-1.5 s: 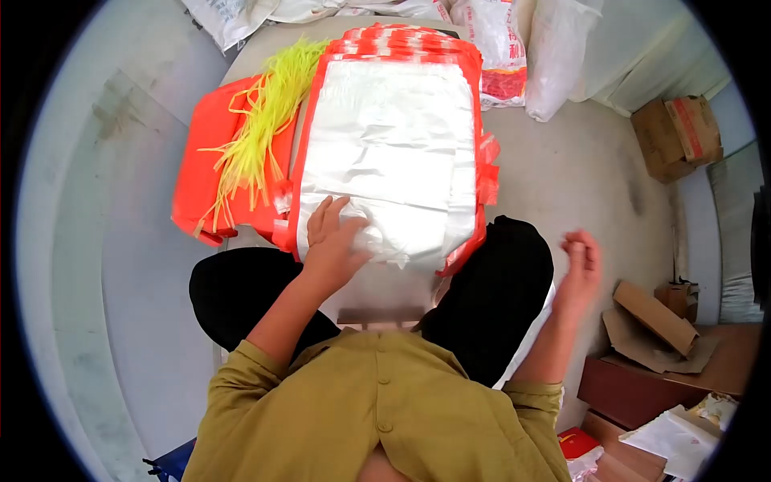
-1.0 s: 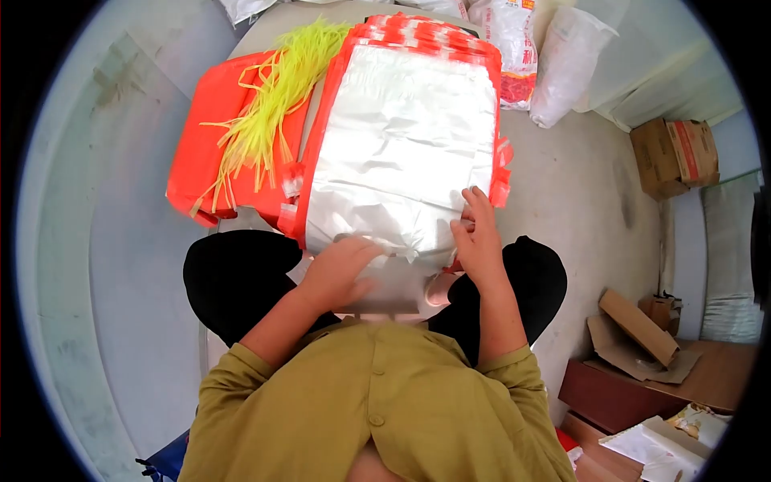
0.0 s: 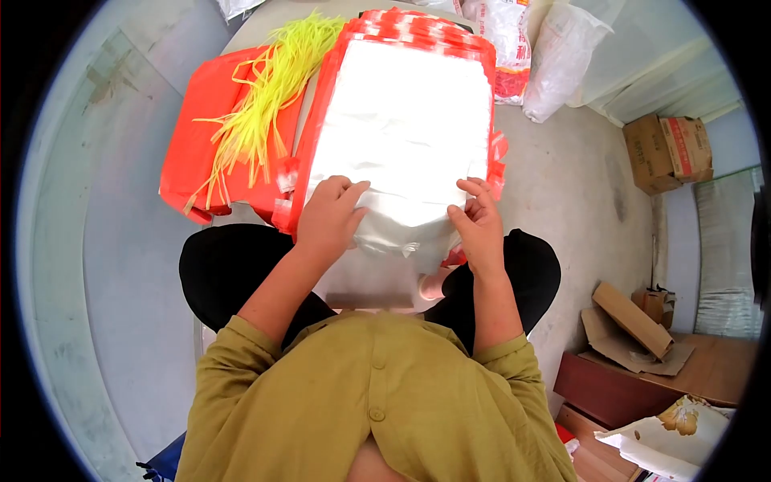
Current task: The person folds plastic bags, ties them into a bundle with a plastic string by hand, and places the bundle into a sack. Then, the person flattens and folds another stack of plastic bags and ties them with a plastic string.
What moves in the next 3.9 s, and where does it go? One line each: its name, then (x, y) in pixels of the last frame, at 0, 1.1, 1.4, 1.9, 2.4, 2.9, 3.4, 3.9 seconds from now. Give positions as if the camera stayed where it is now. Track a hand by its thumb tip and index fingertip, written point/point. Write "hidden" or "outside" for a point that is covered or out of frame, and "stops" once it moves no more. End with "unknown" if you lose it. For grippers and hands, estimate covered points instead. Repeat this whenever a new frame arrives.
bundle of white plastic bags: (400, 187) (400, 178) (400, 174) (410, 176) (426, 190) (456, 177) (385, 181) (382, 184)
left hand: (360, 212)/(364, 186) (357, 197)/(359, 177) (358, 199)/(359, 177) (376, 197)/(386, 187) (393, 219)/(404, 208) (448, 238)/(447, 235) (372, 223)/(384, 226) (374, 228)/(382, 233)
right hand: (449, 210)/(454, 186) (443, 209)/(444, 187) (445, 202)/(444, 186) (453, 204)/(453, 188) (500, 217)/(497, 203) (456, 201)/(448, 172) (441, 170)/(442, 146) (414, 156)/(419, 135)

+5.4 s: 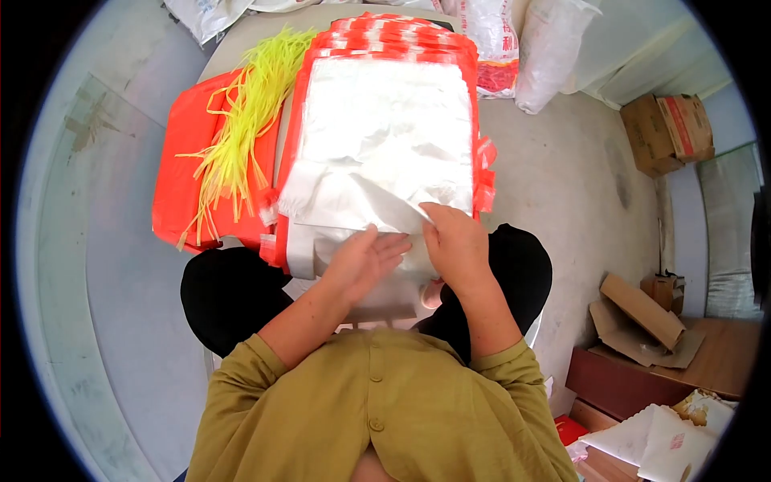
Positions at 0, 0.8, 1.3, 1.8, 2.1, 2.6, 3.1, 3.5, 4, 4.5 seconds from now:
bundle of white plastic bags: (376, 199) (375, 209) (376, 225) (373, 227) (369, 234) (370, 239) (377, 234) stops
left hand: (371, 225)/(391, 229) (375, 222)/(392, 217) (360, 229)/(381, 224) (366, 238)/(382, 236) (339, 281)/(348, 277) (336, 283)/(324, 270) (360, 294)/(366, 262) (325, 283)/(335, 269) (331, 285)/(356, 267) (344, 290)/(352, 281)
right hand: (430, 227)/(424, 207) (414, 257)/(398, 237) (430, 276)/(403, 259) (417, 266)/(395, 241) (420, 268)/(394, 241) (418, 270)/(392, 248) (412, 269)/(401, 258) (419, 272)/(396, 255) (421, 287)/(397, 272) (426, 282)/(403, 277)

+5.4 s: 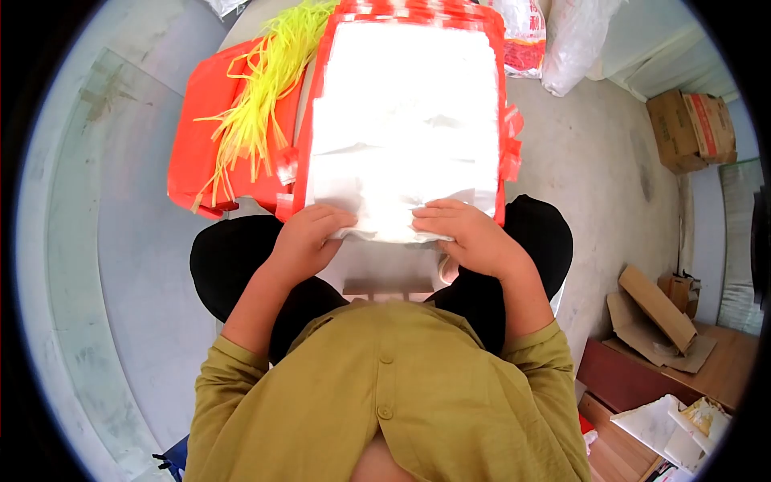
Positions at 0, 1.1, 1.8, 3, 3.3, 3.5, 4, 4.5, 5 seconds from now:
bundle of white plastic bags: (398, 196) (402, 203) (392, 181) (396, 181) (395, 185) (398, 187) (412, 177) (412, 163) (413, 163)
left hand: (335, 241)/(351, 221) (349, 244)/(370, 239) (334, 203)/(334, 164) (356, 224)/(370, 186) (338, 223)/(362, 185) (337, 224)/(364, 189) (333, 192)/(346, 180) (332, 155)/(332, 171) (333, 153)/(334, 169)
right hand: (445, 242)/(418, 224) (457, 246)/(437, 226) (452, 183)/(454, 171) (443, 204)/(422, 177) (450, 203)/(429, 177) (453, 203)/(433, 180) (493, 204)/(487, 181) (491, 163)/(496, 148) (486, 148)/(484, 152)

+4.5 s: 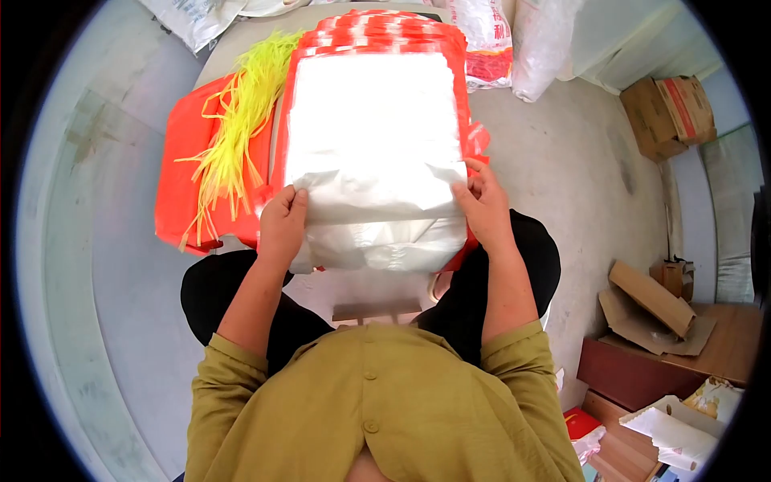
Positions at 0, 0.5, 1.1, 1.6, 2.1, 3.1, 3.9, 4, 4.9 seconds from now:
bundle of white plastic bags: (379, 193) (381, 192) (376, 190) (368, 184) (376, 183) (393, 196) (386, 134) (389, 124) (394, 153)
left hand: (303, 191)/(305, 206) (304, 189)/(307, 204) (304, 184)/(304, 202) (349, 216)/(341, 169) (352, 220)/(363, 180) (365, 222)/(366, 206) (353, 105)/(348, 69) (355, 91)/(351, 57) (346, 100)/(339, 66)
right hand: (457, 184)/(461, 167) (450, 170)/(450, 173) (396, 215)/(390, 186) (390, 215)/(381, 177) (395, 211)/(390, 170) (412, 195)/(420, 171) (409, 124)/(425, 105) (409, 107)/(422, 91) (405, 155)/(403, 133)

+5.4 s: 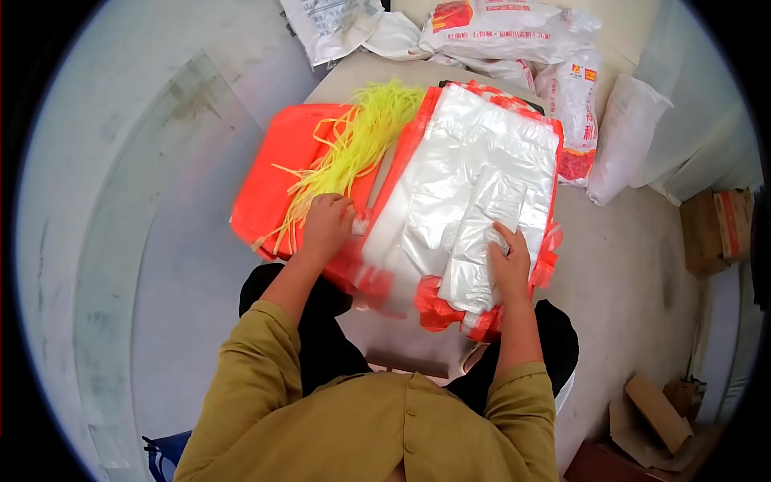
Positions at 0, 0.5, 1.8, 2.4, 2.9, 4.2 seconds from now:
bundle of white plastic bags: (482, 239) (489, 239) (491, 252) (503, 257) (499, 249) (503, 255)
yellow plastic string: hidden (342, 203) (457, 230) (475, 233) (484, 229) (496, 239)
left hand: (353, 211)/(349, 199) (358, 198)/(357, 191) (480, 257)/(478, 237) (486, 259)/(486, 242) (459, 243)/(470, 220) (479, 246)/(480, 239)
right hand: (493, 245)/(495, 224) (502, 242)/(509, 220) (539, 276)/(542, 260) (527, 267)/(521, 258) (494, 250)/(486, 232) (498, 249)/(493, 245)

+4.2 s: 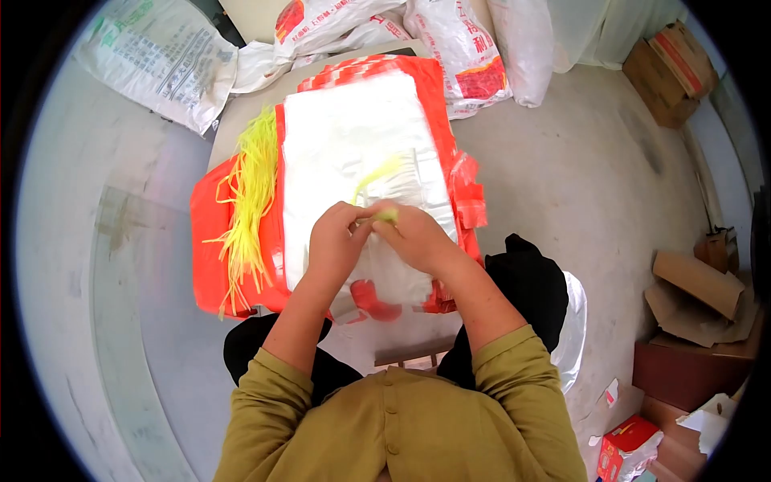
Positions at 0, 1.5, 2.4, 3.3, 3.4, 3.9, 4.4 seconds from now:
bundle of white plastic bags: (395, 223) (396, 236) (400, 233) (405, 240) (405, 240) (406, 242) (413, 248)
yellow plastic string: (378, 212) (367, 219) (383, 225) (384, 221) (383, 220) (382, 226) (398, 238)
left hand: (368, 226)/(366, 220) (364, 227)/(360, 229) (377, 232)/(381, 217) (378, 223)/(380, 226) (378, 221)/(380, 225) (367, 216)/(371, 219) (389, 261)/(386, 238)
right hand: (378, 223)/(376, 221) (376, 226)/(374, 222) (387, 224)/(388, 221) (390, 223)/(386, 216) (390, 225)/(382, 221) (399, 237)/(396, 235) (429, 240)/(428, 209)

